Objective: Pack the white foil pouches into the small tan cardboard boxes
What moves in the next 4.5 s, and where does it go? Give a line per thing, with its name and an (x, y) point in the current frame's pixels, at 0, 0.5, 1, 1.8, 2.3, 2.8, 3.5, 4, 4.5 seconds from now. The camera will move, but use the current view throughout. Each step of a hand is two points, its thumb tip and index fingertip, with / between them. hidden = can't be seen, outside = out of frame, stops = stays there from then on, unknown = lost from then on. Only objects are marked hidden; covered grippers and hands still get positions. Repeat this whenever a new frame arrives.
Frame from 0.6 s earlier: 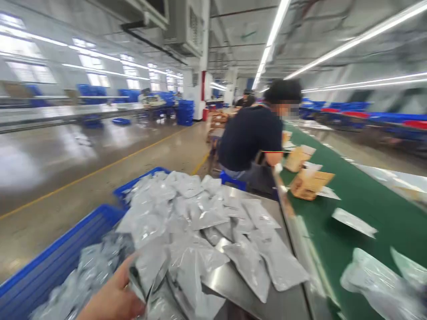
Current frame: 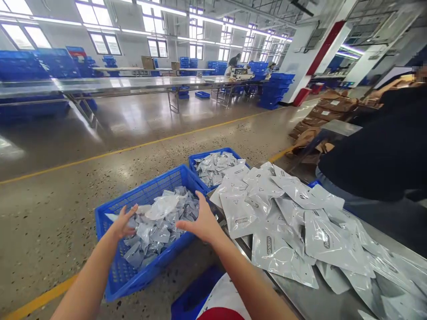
right hand: (176, 226)/(196, 193) outside unknown

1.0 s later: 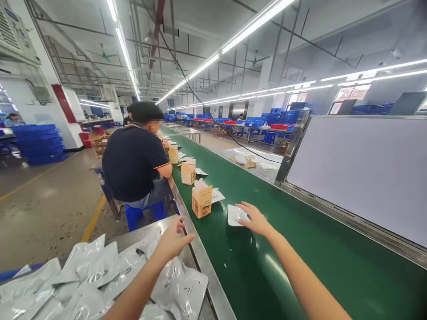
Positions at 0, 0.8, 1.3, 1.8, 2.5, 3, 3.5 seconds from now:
small tan cardboard box: (202, 201) (218, 228) (237, 258) (262, 281) outside hidden hidden
small tan cardboard box: (188, 172) (188, 172) (188, 172) (188, 172) (188, 172) (188, 172) (215, 206)
white foil pouch: (237, 215) (276, 210) (274, 268) hidden hidden hidden hidden
white foil pouch: (217, 196) (217, 196) (217, 196) (217, 196) (217, 196) (217, 196) (256, 243)
right hand: (240, 220)/(239, 208) (276, 223)/(277, 208) (306, 287)/(288, 275) (269, 280)/(265, 275) outside unknown

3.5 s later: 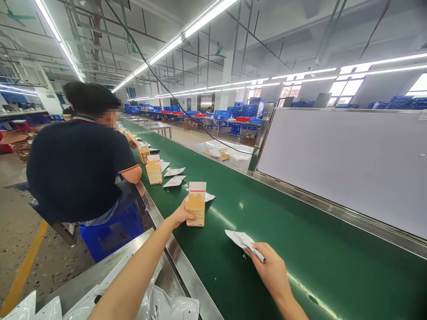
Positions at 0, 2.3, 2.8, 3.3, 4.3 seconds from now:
small tan cardboard box: (154, 171) (154, 171) (173, 194) (185, 211) outside
white foil pouch: (208, 196) (208, 196) (235, 226) (266, 207) outside
left hand: (199, 217)/(196, 199) (186, 269)/(182, 256) (175, 206)/(155, 189) unknown

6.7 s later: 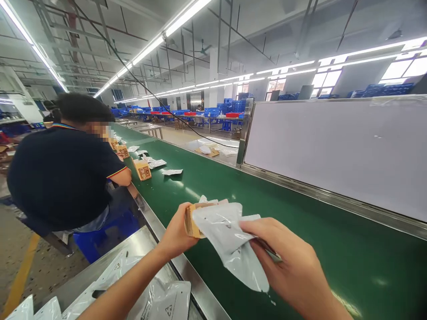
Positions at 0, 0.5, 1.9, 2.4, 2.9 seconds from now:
small tan cardboard box: (197, 220) (255, 295) hidden hidden hidden
small tan cardboard box: (142, 169) (142, 169) (142, 169) (156, 184) (195, 204)
left hand: (199, 235)/(195, 209) (218, 268)/(220, 235) (170, 233)/(163, 228) (159, 188)/(145, 183) (189, 218)/(184, 197)
right hand: (259, 234)/(243, 228) (255, 264)/(240, 274) unknown

